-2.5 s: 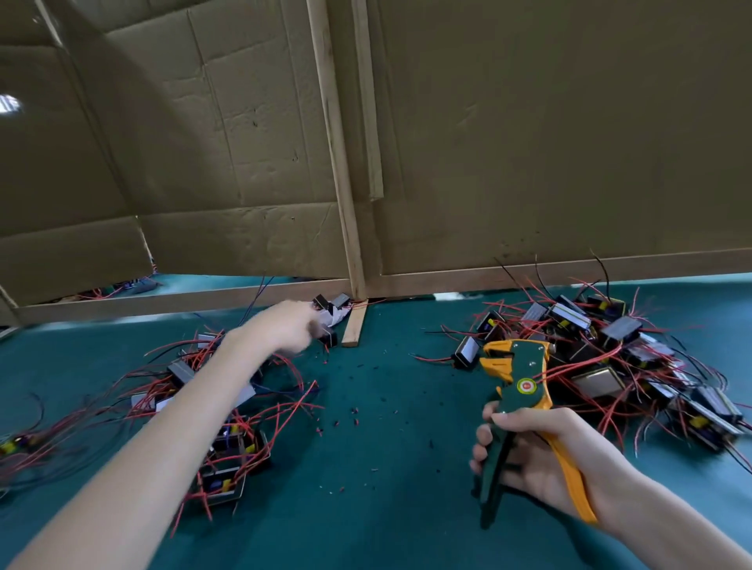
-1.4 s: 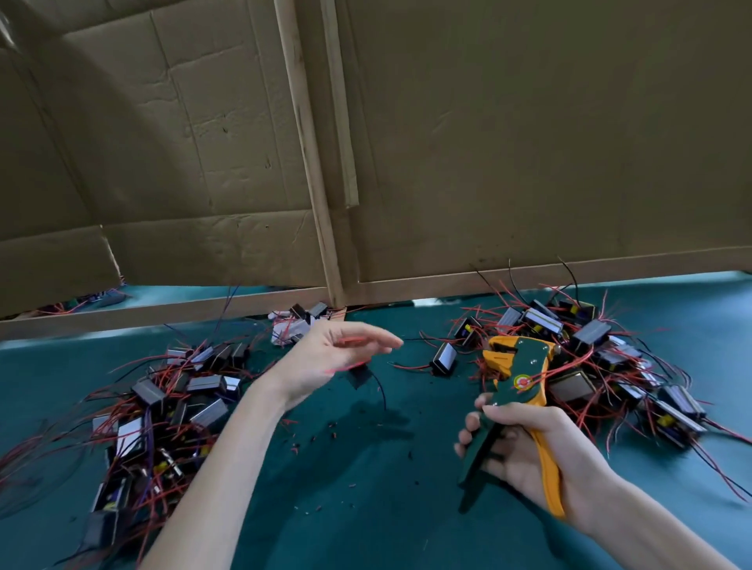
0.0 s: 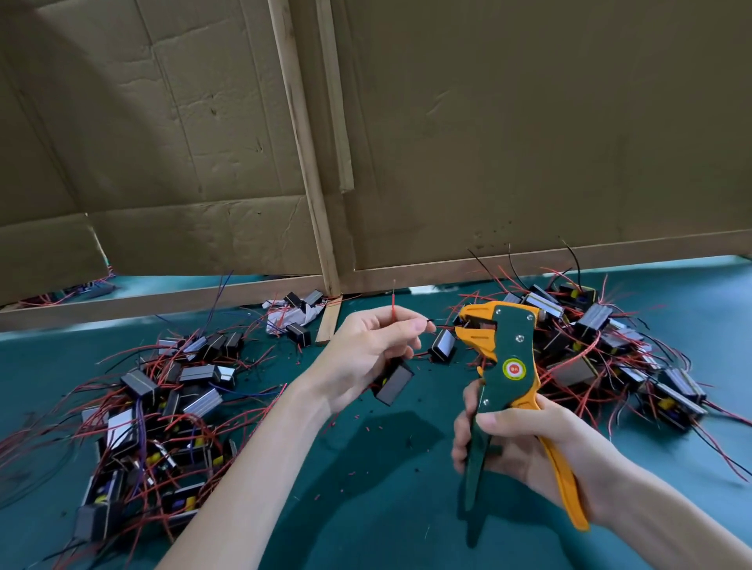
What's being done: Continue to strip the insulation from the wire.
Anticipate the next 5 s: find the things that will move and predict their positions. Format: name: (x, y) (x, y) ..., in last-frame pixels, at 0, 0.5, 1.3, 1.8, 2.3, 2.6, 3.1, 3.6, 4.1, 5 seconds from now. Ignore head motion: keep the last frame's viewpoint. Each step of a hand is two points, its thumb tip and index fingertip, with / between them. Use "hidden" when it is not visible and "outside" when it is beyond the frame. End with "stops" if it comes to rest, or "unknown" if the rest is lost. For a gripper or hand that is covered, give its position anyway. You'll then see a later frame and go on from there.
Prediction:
green and orange wire stripper: (512, 377) (516, 383) (529, 369) (517, 381) (518, 391) (507, 388) (501, 384) (505, 383) (504, 383) (509, 378)
small black module with wires: (392, 382) (399, 390) (387, 372) (378, 376) (372, 379) (374, 384) hidden hidden hidden hidden
small black module with wires: (197, 375) (197, 375) (197, 375) (197, 375) (197, 375) (197, 375) (197, 375) (197, 375) (260, 378) (373, 384)
left hand: (426, 326)/(432, 332) (444, 334)/(446, 344) (433, 323)/(447, 327) (438, 326)/(441, 331) (443, 336)/(443, 343) (434, 345)/(434, 351) (451, 261)/(457, 261) (464, 307)/(493, 281) (201, 379)/(210, 371) (374, 367)/(361, 370)
right hand: (473, 433)/(462, 411) (469, 440)/(473, 431) (482, 409)/(474, 400) (469, 430)/(465, 417) (467, 437)/(486, 445) (464, 425)/(471, 447) (466, 434)/(450, 418) (479, 431)/(458, 413) (473, 427)/(460, 411) (479, 418)/(463, 408)

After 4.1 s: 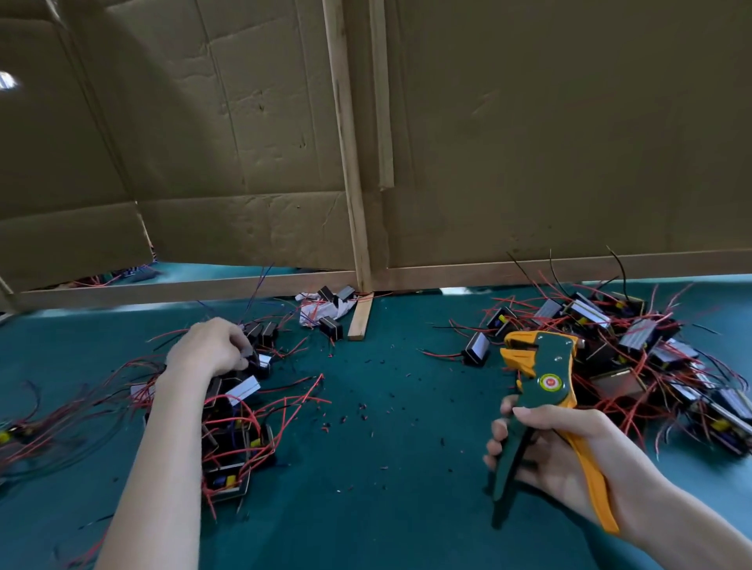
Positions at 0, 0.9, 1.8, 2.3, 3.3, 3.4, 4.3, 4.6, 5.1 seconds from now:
green and orange wire stripper: (549, 389) (555, 384) (557, 384) (557, 384) (562, 393) (568, 388) (560, 394) (565, 391) (547, 392)
small black module with wires: (315, 369) (410, 381) (410, 377) (431, 374) (426, 382) (444, 392) (425, 377) (420, 379) (427, 331)
left hand: (240, 364)/(249, 357) (407, 364)/(395, 367) (435, 347)/(446, 340) (477, 333)/(474, 339) (470, 336)/(461, 337) (466, 339)/(472, 349) (485, 344)/(486, 343) (478, 349)/(483, 348) (455, 289)/(459, 291)
right hand: (516, 431)/(499, 415) (524, 423)/(503, 411) (519, 424)/(501, 410) (518, 432)/(501, 418) (490, 421)/(539, 456) (501, 412)/(544, 447) (510, 436)/(518, 441) (503, 437)/(533, 454) (504, 449)/(493, 430)

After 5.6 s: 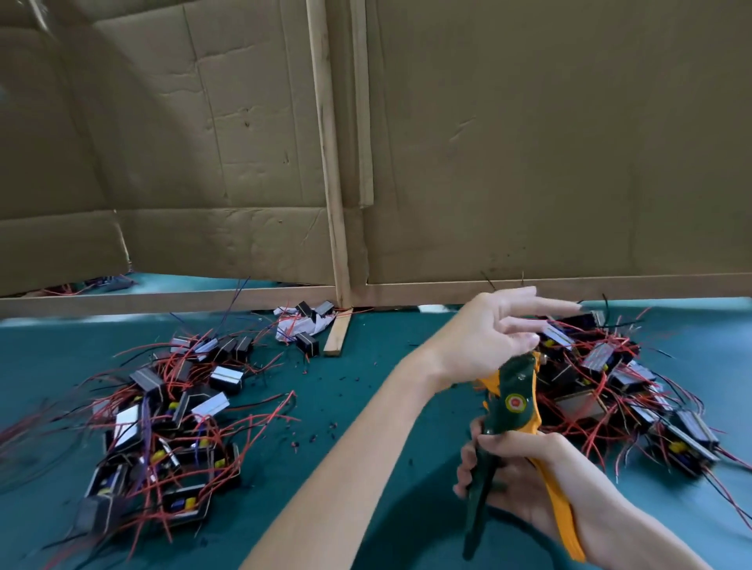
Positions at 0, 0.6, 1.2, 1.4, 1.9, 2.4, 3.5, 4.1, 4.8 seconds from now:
green and orange wire stripper: (515, 409) (501, 417) (507, 411) (511, 409) (509, 413) (517, 414) (522, 420) (536, 401) (522, 418)
larger module with red, black and blue wires: (210, 408) (256, 369) (308, 324) (355, 327) (372, 358) (376, 376) (386, 383) (404, 383) hidden
small black module with red wires: hidden hidden (298, 412) (327, 424) stops
left hand: (525, 339)/(566, 312) (214, 410)/(229, 397) (321, 295)/(326, 292) (367, 286)/(370, 296) (415, 318)/(424, 320) (442, 342)/(441, 349) (452, 349)/(447, 366) (438, 333)/(448, 354) (451, 354)/(454, 356)
right hand: (477, 466)/(463, 445) (467, 472)/(460, 452) (469, 460)/(461, 443) (471, 459)/(462, 445) (473, 463)/(457, 446) (478, 468)/(466, 447) (471, 458)/(481, 464) (488, 436)/(486, 437) (475, 472)/(468, 455)

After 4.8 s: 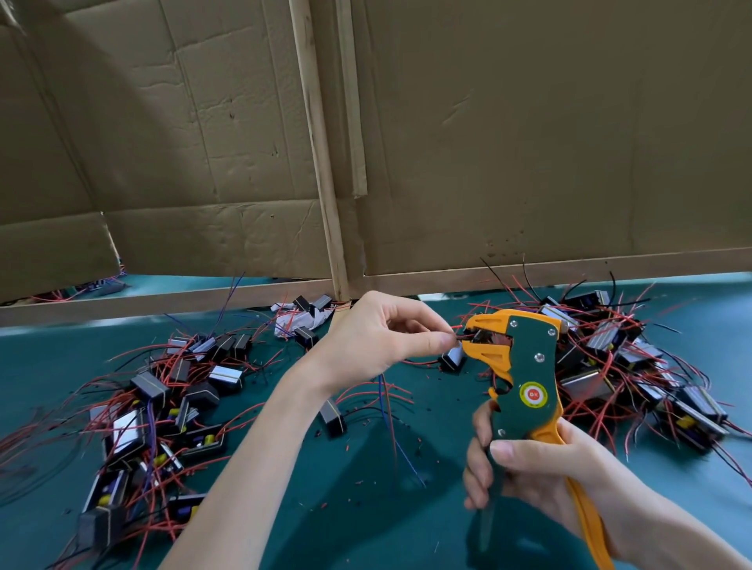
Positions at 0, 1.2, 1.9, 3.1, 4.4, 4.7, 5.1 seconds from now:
green and orange wire stripper: (531, 402) (518, 399) (528, 387) (521, 395) (543, 387) (524, 394) (528, 393)
larger module with red, black and blue wires: hidden (362, 337) (614, 314) stops
small black module with red wires: (333, 417) (333, 417) hidden (370, 376) (388, 388) (395, 380) (405, 370)
left hand: (455, 340)/(459, 342) (421, 294)/(431, 299) (535, 254)/(569, 222) (412, 335)/(413, 339) (420, 311)/(448, 334) (431, 338)/(442, 325) (429, 337)/(456, 326)
right hand: (486, 459)/(477, 442) (487, 466)/(462, 433) (489, 445)/(472, 416) (480, 457)/(471, 427) (489, 432)/(482, 417) (480, 444)/(473, 427) (486, 444)/(477, 422)

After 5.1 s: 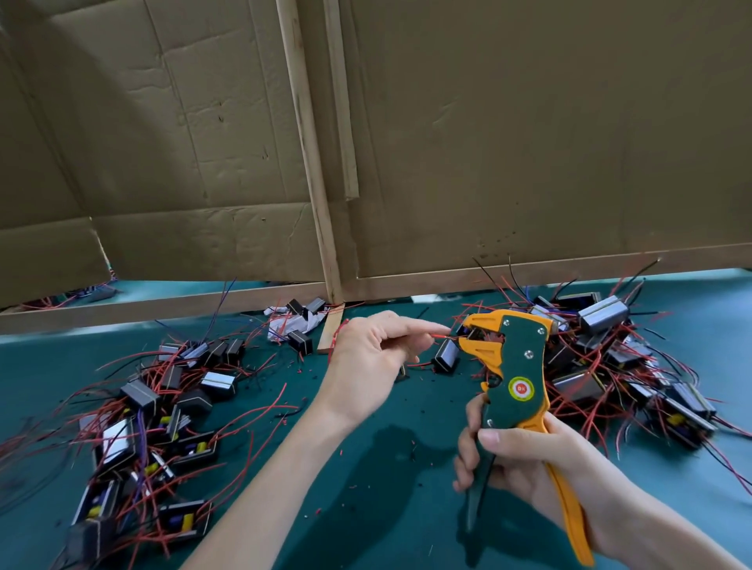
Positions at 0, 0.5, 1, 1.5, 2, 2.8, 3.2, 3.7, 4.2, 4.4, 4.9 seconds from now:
green and orange wire stripper: (519, 396) (520, 408) (530, 403) (506, 398) (521, 388) (530, 383) (535, 380) (538, 379) (523, 387) (522, 393) (519, 406)
small black module with red wires: (397, 374) (397, 390) (392, 395) hidden hidden hidden hidden hidden hidden hidden hidden
small black module with long red wires: (196, 450) (196, 450) (196, 450) (196, 450) (196, 450) (332, 357) (405, 438) (416, 426) (411, 362) (407, 364) (402, 375)
left hand: (421, 340)/(447, 329) (451, 346)/(452, 353) (442, 350)/(445, 358) (430, 275)/(438, 278) (527, 325)/(560, 304) (327, 325)/(332, 330) (320, 384)/(367, 420) (426, 439)/(431, 420) (437, 329)/(452, 347) (438, 334)/(446, 340) (442, 346)/(440, 353)
right hand: (478, 448)/(469, 425) (471, 461)/(473, 452) (467, 445)/(507, 468) (473, 467)/(449, 436) (494, 450)/(469, 415) (505, 424)/(477, 405) (504, 415)/(482, 400) (504, 411)/(484, 398) (486, 426)/(464, 417) (480, 429)/(466, 424) (481, 471)/(470, 456)

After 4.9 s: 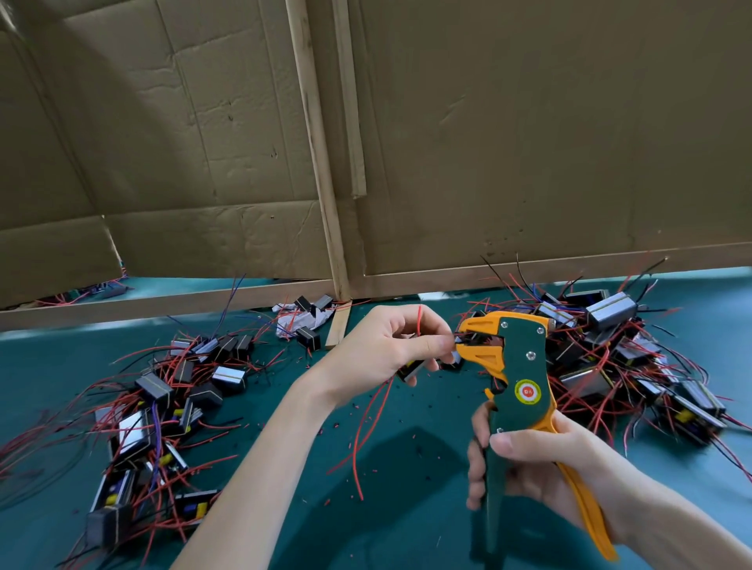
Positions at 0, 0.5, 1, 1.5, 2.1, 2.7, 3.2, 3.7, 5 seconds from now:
green and orange wire stripper: (526, 398) (539, 393) (525, 397) (524, 403) (497, 409) (533, 385) stops
small black module with long red wires: (410, 368) (422, 354) (419, 326) (412, 336) (372, 379) (572, 247) hidden hidden hidden
small black module with shiny top: (229, 378) (229, 378) (229, 378) (229, 378) (229, 378) (229, 378) (229, 378) hidden (402, 373)
left hand: (450, 340)/(448, 347) (438, 318)/(440, 332) (451, 334)/(452, 337) (449, 343)/(448, 355) (418, 365)/(417, 377) (561, 234)/(555, 221) (292, 335)/(292, 329) (260, 363)/(253, 371) (446, 327)/(451, 332)
right hand: (489, 461)/(478, 448) (479, 436)/(506, 460) (485, 468)/(468, 440) (478, 466)/(478, 453) (466, 485)/(450, 464) (493, 427)/(478, 409) (489, 426)/(477, 413) (490, 422)/(475, 413) (493, 441)/(471, 423)

